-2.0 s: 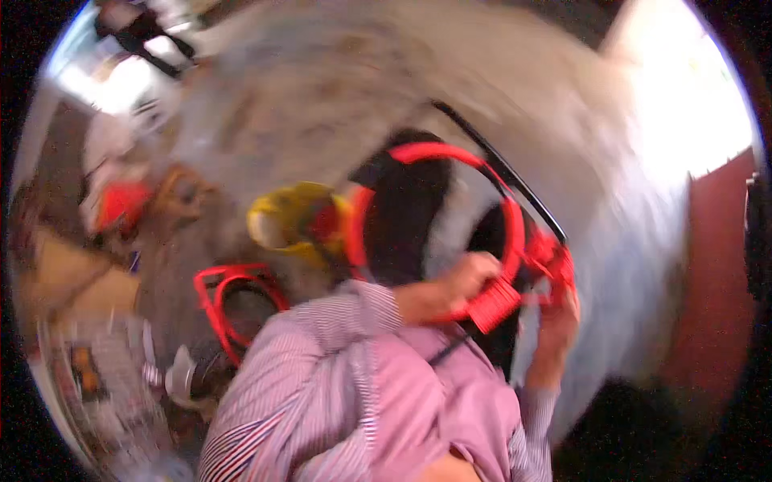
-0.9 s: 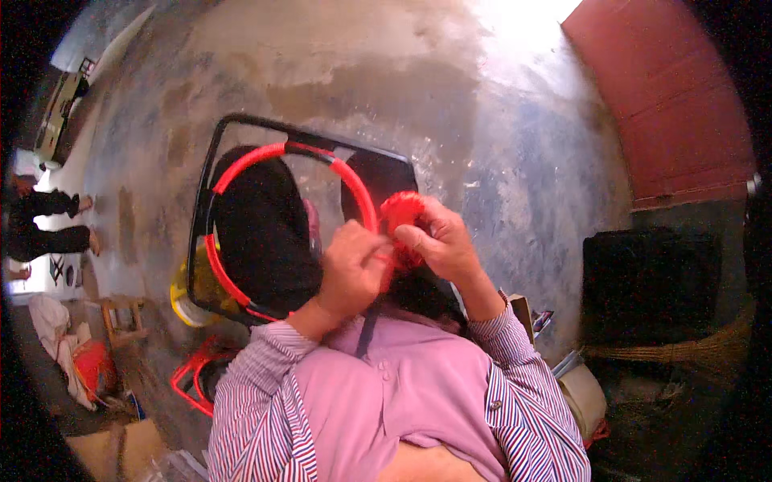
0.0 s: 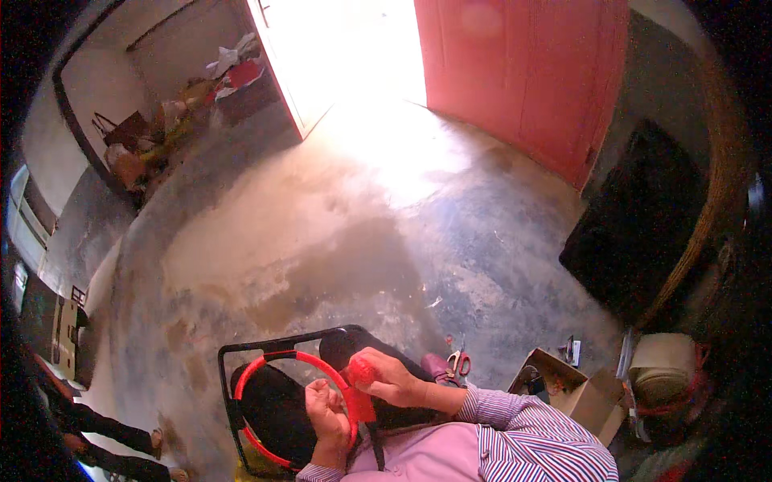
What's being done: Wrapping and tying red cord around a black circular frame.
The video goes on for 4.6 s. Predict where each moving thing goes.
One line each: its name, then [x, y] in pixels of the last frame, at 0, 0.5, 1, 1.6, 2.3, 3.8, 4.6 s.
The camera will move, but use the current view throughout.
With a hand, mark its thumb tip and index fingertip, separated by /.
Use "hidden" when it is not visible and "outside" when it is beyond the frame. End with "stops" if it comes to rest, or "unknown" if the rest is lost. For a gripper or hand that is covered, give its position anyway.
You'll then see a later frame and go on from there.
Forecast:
black metal frame with red-wrapped ring: [294, 407] [281, 406] [271, 403] [273, 408] [263, 413] [261, 421] [262, 421]
bundle of red cord: [359, 372] [367, 344] [433, 342] [365, 378] [357, 386] [366, 396] [362, 409]
left hand: [324, 385]/[323, 384] [315, 379]/[328, 374] [311, 380]/[316, 370] [316, 397]/[324, 379] [305, 401]/[314, 390] [309, 414]/[317, 403] [321, 414]/[323, 398]
right hand: [363, 387]/[354, 367] [373, 336]/[362, 326] [442, 309]/[413, 317] [348, 379]/[348, 373] [341, 391]/[342, 384] [352, 399]/[352, 393] [355, 412]/[351, 399]

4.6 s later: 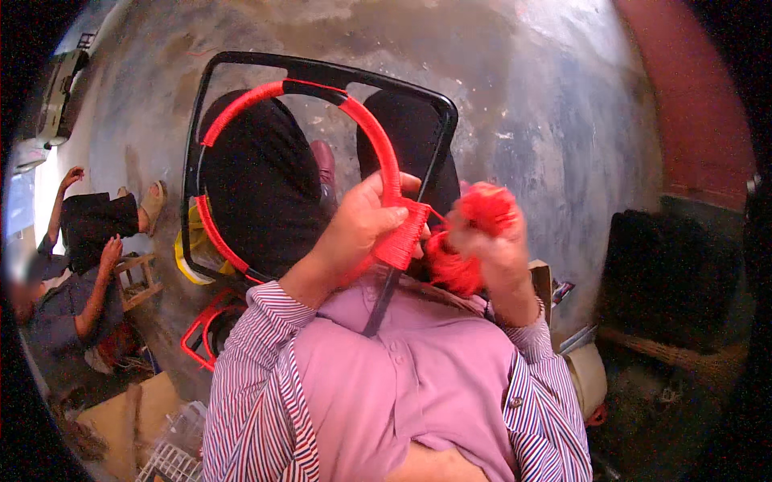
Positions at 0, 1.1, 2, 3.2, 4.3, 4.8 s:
bundle of red cord: [470, 235] [435, 238] [499, 189] [489, 237] stops
left hand: [405, 206]/[412, 180] [366, 172]/[400, 170] [348, 173]/[362, 167] [364, 206]/[388, 189] [377, 212]/[394, 189] [376, 213]/[390, 186]
right hand: [458, 233]/[464, 210] [411, 224]/[403, 172] [522, 183]/[523, 173] [471, 234]/[473, 230] stops

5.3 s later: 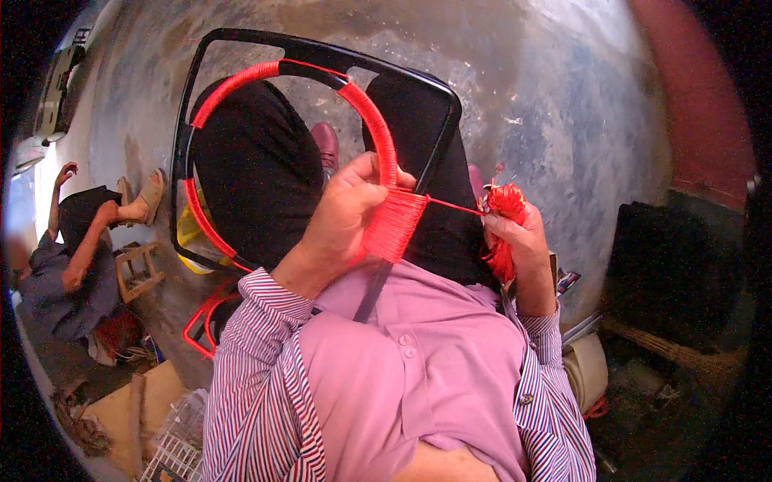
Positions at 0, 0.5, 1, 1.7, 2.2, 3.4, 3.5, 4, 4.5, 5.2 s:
black metal frame with red-wrapped ring: [296, 166] [290, 164] [289, 162] [297, 170] [300, 172] [211, 274] [238, 208] [287, 183] [294, 172] [298, 175]
bundle of red cord: [503, 227] [499, 193] [483, 187] [427, 131] [532, 181] [505, 298] [493, 261] [453, 220] [451, 125] [417, 121]
left hand: [385, 194]/[401, 163] [368, 159]/[389, 150] [377, 158]/[399, 168] [360, 153]/[381, 127] [392, 180]/[409, 182] [217, 314]/[317, 281] [323, 221]/[342, 224] [371, 174]/[387, 185] [367, 150]/[381, 132] [390, 155]/[420, 142]
right hand: [489, 218]/[491, 216] [481, 178]/[479, 164] [467, 172]/[472, 170] [421, 137]/[423, 116] [534, 172]/[531, 116] [493, 330]/[490, 293] [484, 274]/[473, 236] [440, 212]/[430, 196] [461, 138]/[462, 105] [441, 176]/[452, 151]

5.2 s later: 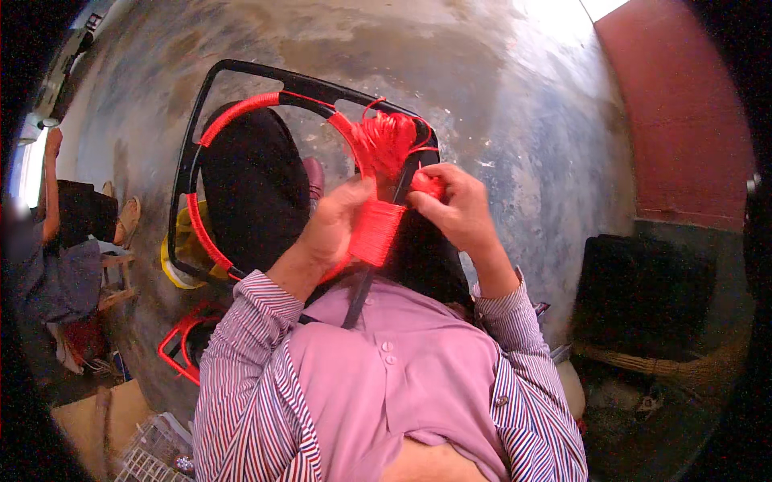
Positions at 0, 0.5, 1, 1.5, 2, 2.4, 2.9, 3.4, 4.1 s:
black metal frame with red-wrapped ring: [286, 190] [280, 193] [282, 193] [284, 188] [283, 188] [283, 188] [261, 191] [268, 189] [251, 180]
bundle of red cord: [393, 151] [583, 273] [459, 247] [527, 221] [420, 186] [449, 145] [530, 270] [465, 193] [343, 131]
left hand: [370, 177]/[396, 169] [389, 202]/[386, 205] [389, 199]/[387, 199] [388, 190]/[384, 196] [394, 211]/[383, 217] [398, 206]/[393, 214] [356, 177]/[360, 179] [352, 186]/[361, 173] [321, 167]/[354, 146]
right hand: [412, 202]/[422, 181] [630, 246]/[614, 252] [435, 246]/[446, 234] [547, 226]/[548, 193] [413, 186]/[436, 123] [463, 147]/[477, 129] [560, 245]/[547, 257] [477, 174]/[466, 154] [388, 178]/[400, 150]

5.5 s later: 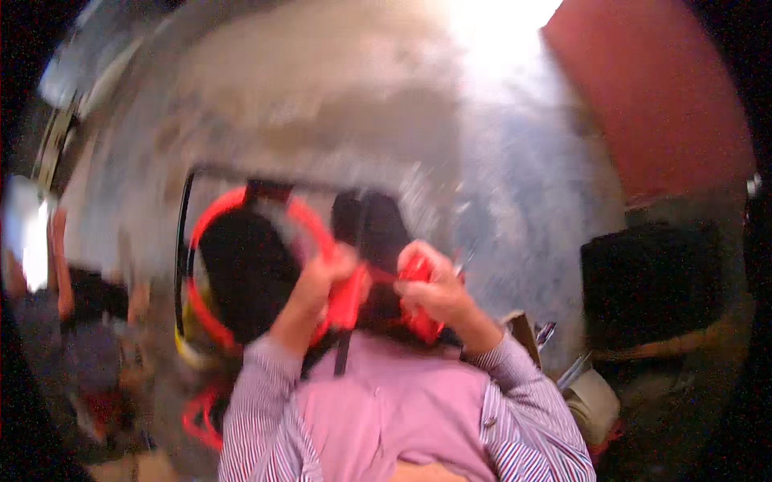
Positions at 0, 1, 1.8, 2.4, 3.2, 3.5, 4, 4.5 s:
black metal frame with red-wrapped ring: [270, 268] [286, 239] [280, 239] [265, 251] [260, 248] [262, 247] [277, 254] [264, 270]
bundle of red cord: [419, 294] [409, 251] [388, 218] [519, 257] [468, 261] [473, 251] [422, 177] [348, 189]
left hand: [355, 258]/[347, 266] [355, 230]/[357, 234] [358, 224]/[360, 229] [359, 227]/[362, 237] [358, 219]/[367, 218] [364, 229]/[365, 225] [350, 237]/[332, 185] [306, 244]/[344, 216]
right hand: [398, 286]/[403, 273] [374, 231]/[373, 165] [415, 246]/[420, 239] [530, 260]/[530, 237] [449, 256]/[455, 242] [459, 239]/[457, 224] [379, 218]/[365, 195] unknown

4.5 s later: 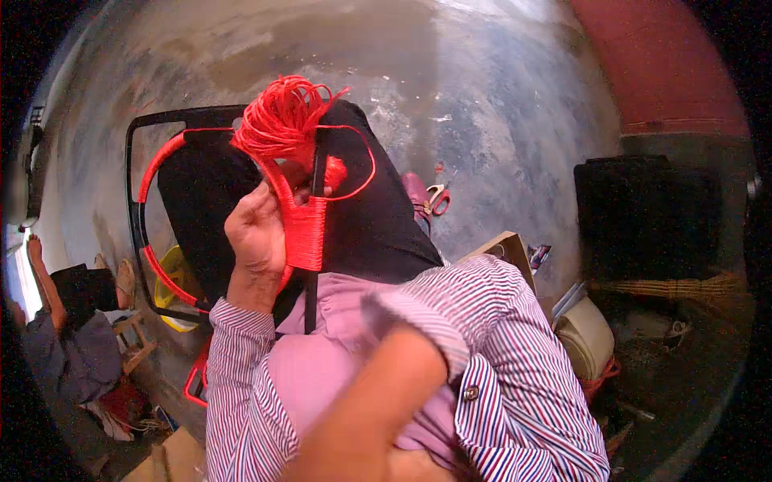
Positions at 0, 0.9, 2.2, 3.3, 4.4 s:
black metal frame with red-wrapped ring: [222, 217] [215, 209] [212, 209] [190, 172] [180, 141]
bundle of red cord: [292, 130] [396, 166] [565, 163] [409, 189] [391, 122]
left hand: [256, 186]/[290, 155] [315, 184]/[321, 188] [303, 171]/[304, 175] [280, 138]/[286, 145] [269, 110]/[276, 109]
right hand: outside [428, 137]/[413, 118] [594, 143]/[584, 134] [411, 180]/[407, 171] [375, 116]/[377, 100]

